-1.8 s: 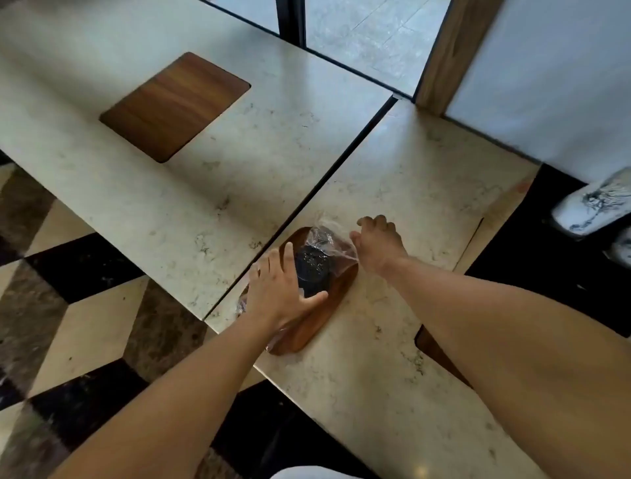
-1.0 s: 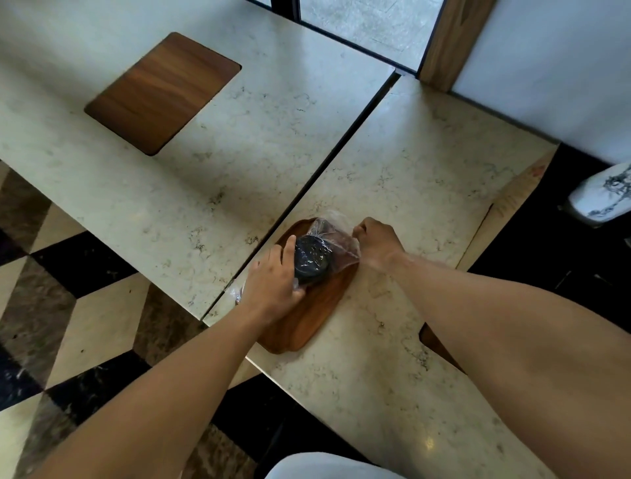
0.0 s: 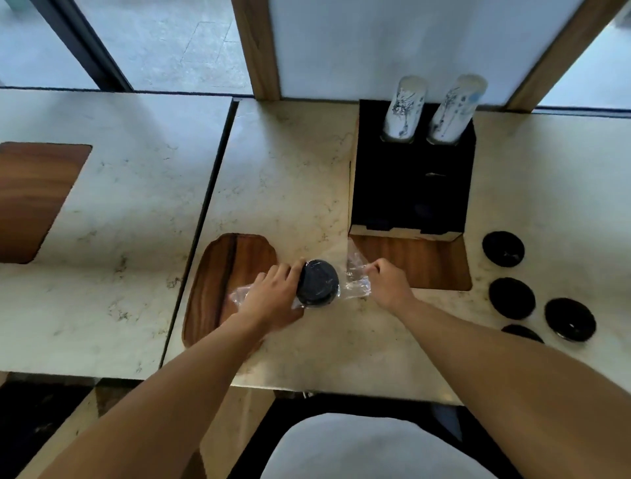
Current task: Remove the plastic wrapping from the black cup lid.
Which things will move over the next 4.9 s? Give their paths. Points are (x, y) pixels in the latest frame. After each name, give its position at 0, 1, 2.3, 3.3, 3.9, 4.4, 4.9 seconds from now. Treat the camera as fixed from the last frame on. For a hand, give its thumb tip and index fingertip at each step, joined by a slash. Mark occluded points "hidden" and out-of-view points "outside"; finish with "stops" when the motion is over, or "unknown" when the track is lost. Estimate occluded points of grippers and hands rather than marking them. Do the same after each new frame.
clear plastic sleeve: (341, 282) (393, 311) (396, 308) (400, 312) (394, 315) (384, 314) (382, 313)
black cup lid: (317, 282) (365, 315) (385, 318) (383, 317) (376, 315) (365, 316) (362, 316)
white cup lid: hidden hidden (314, 321) (314, 321) (314, 321) (303, 318) (301, 319)
left hand: (305, 305)/(300, 256) (352, 337)/(353, 287) (401, 326)/(384, 285) (399, 325)/(380, 289) (390, 339)/(370, 279) (367, 345)/(346, 290) (368, 342)/(341, 302)
right hand: (370, 266)/(366, 274) (423, 312)/(428, 326) (404, 305)/(412, 303) (427, 285)/(423, 292) (423, 297)/(411, 300) (401, 313)/(397, 312) (388, 314)/(387, 314)

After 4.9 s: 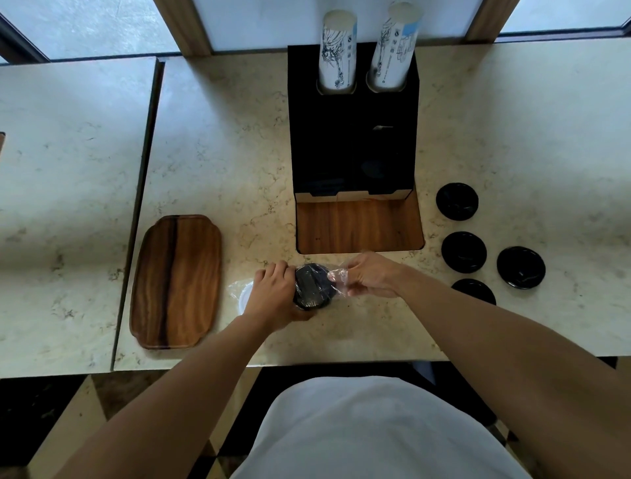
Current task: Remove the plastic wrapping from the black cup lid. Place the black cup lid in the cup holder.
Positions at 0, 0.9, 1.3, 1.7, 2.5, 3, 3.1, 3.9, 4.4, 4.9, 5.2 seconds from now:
clear plastic sleeve: (330, 282) (318, 283) (309, 283) (310, 285) (312, 288) (320, 281) (321, 280) (311, 265) (314, 264) stops
black cup lid: (313, 286) (313, 284) (323, 281) (325, 283) (331, 286) (362, 271) (365, 269) (374, 241) (381, 207) (386, 154) (384, 149)
left hand: (317, 313)/(292, 275) (319, 310)/(291, 274) (319, 306)/(294, 274) (321, 310)/(301, 263) (315, 309)/(304, 267) (316, 303)/(303, 269) (316, 301)/(302, 268) (306, 288)/(285, 265) (309, 290)/(284, 268) (309, 290)/(286, 264) (308, 287)/(286, 260)
right hand: (334, 283)/(334, 283) (316, 282)/(325, 279) (333, 278)/(332, 276) (331, 271)/(337, 277) (332, 274)/(341, 277) (370, 263)/(373, 270) (373, 260)/(376, 265) (385, 240)/(384, 243) (392, 203)/(394, 211) (400, 148)/(399, 158) (399, 147)/(395, 162)

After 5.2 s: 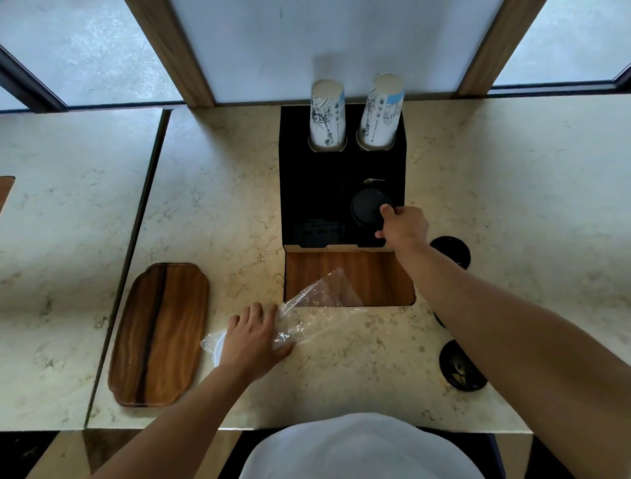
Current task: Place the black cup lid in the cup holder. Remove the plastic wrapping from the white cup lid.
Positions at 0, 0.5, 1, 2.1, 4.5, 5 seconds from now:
clear plastic sleeve: (300, 314) (297, 314) (296, 311) (293, 333) (292, 336) (301, 334)
white cup lid: (219, 349) (217, 346) (217, 344) hidden (257, 357) (267, 357)
left hand: (293, 343)/(272, 312) (290, 342)/(270, 313) (290, 339)/(270, 310) (299, 365)/(276, 312) (269, 386)/(238, 330) (273, 391)/(248, 331)
right hand: (387, 204)/(383, 218) (378, 211)/(382, 212) (380, 213)/(378, 218) (333, 323)/(320, 324) (293, 336)/(292, 341) unknown

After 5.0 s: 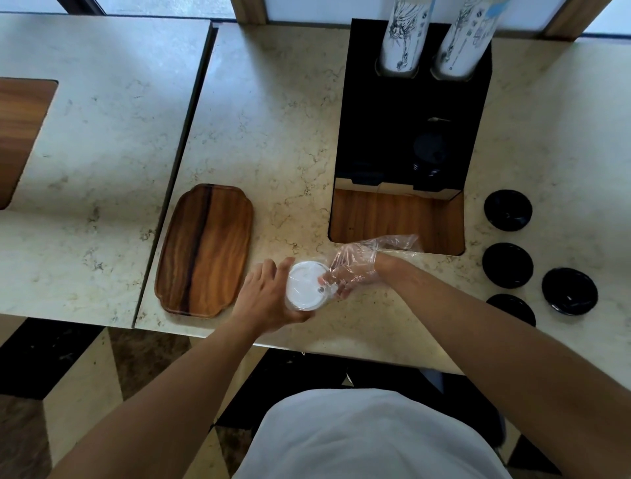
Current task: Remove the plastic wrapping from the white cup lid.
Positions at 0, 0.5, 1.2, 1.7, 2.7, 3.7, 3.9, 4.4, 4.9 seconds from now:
clear plastic sleeve: (345, 269) (351, 284) (348, 287) (336, 291) (326, 298) (329, 290) (325, 289) (309, 283) (279, 257)
white cup lid: (309, 285) (322, 293) (343, 292) (336, 295) (354, 292) (379, 276) (379, 275) (389, 250) (378, 238)
left hand: (313, 317)/(290, 260) (318, 319)/(293, 263) (317, 323)/(289, 266) (340, 327)/(319, 268) (332, 326)/(315, 279) (323, 304)/(320, 291) (323, 311)/(330, 298) (308, 303)/(306, 280) (291, 267)/(273, 261)

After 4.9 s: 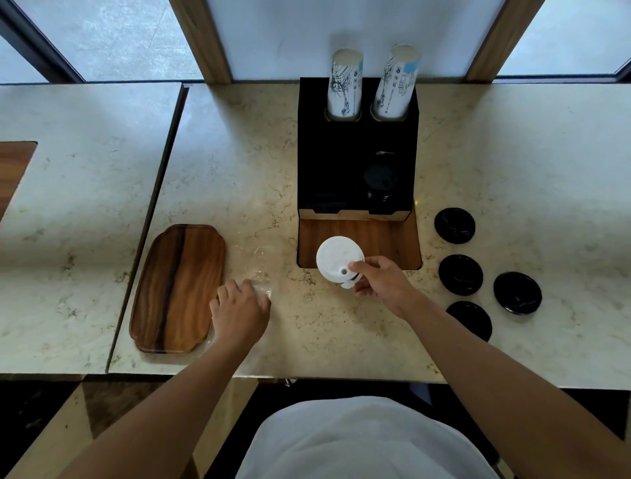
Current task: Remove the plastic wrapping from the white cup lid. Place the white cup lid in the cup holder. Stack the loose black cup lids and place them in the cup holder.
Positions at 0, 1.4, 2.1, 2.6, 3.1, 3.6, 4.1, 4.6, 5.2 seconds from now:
clear plastic sleeve: (251, 286) (257, 254) stops
white cup lid: (340, 260) (330, 189) (323, 185) stops
left hand: (263, 295)/(246, 291) (311, 191)/(312, 193) (307, 193)/(315, 191) (319, 198)/(312, 197) (313, 193)/(310, 190) (315, 198)/(308, 186) (325, 219)/(325, 213) (369, 246)/(369, 233) (434, 259)/(431, 251)
right hand: (349, 264)/(358, 263) (339, 187)/(344, 192) (334, 185)/(346, 183) (329, 197)/(342, 189) (327, 202)/(334, 198) (339, 189)/(341, 191) (361, 217)/(365, 208) (407, 249)/(413, 239) (454, 286)/(484, 263)

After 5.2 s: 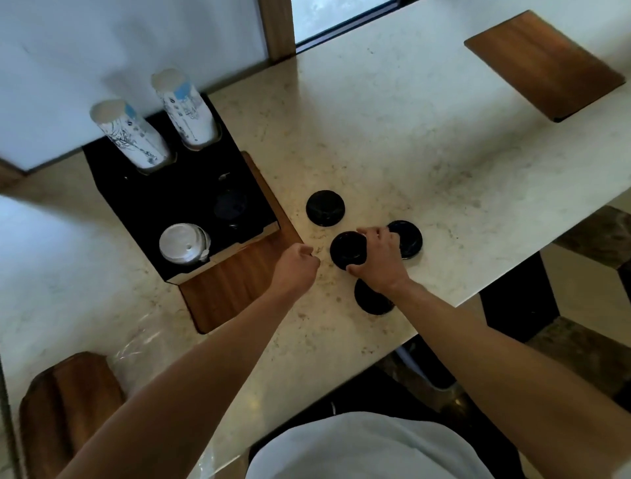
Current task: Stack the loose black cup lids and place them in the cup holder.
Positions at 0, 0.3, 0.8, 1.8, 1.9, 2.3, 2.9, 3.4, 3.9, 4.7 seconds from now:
black cup lid: (405, 239) (405, 239) (405, 239) (386, 233) (377, 234) (331, 263) (332, 271) (334, 276) (320, 275) hidden
black cup lid: (374, 297) (374, 297) (374, 297) (374, 297) (374, 297) (374, 297) (374, 297) (377, 293) (365, 271) (296, 264)
left hand: (315, 257)/(312, 248) (320, 251)/(316, 245) (340, 249)/(339, 248) (336, 254)/(334, 251) (332, 254)/(331, 252) (311, 269)/(319, 264) (319, 274)/(322, 271) (324, 278)/(323, 272) (308, 278)/(307, 272) (274, 270)/(284, 266)
right hand: (347, 267)/(362, 232) (346, 268)/(358, 230) (344, 267)/(359, 226) (383, 253)/(398, 210) (371, 257)/(383, 210) (339, 286)/(333, 230) (343, 293)/(340, 240) (378, 314)/(372, 261) (363, 292)/(364, 246) (301, 285)/(300, 240)

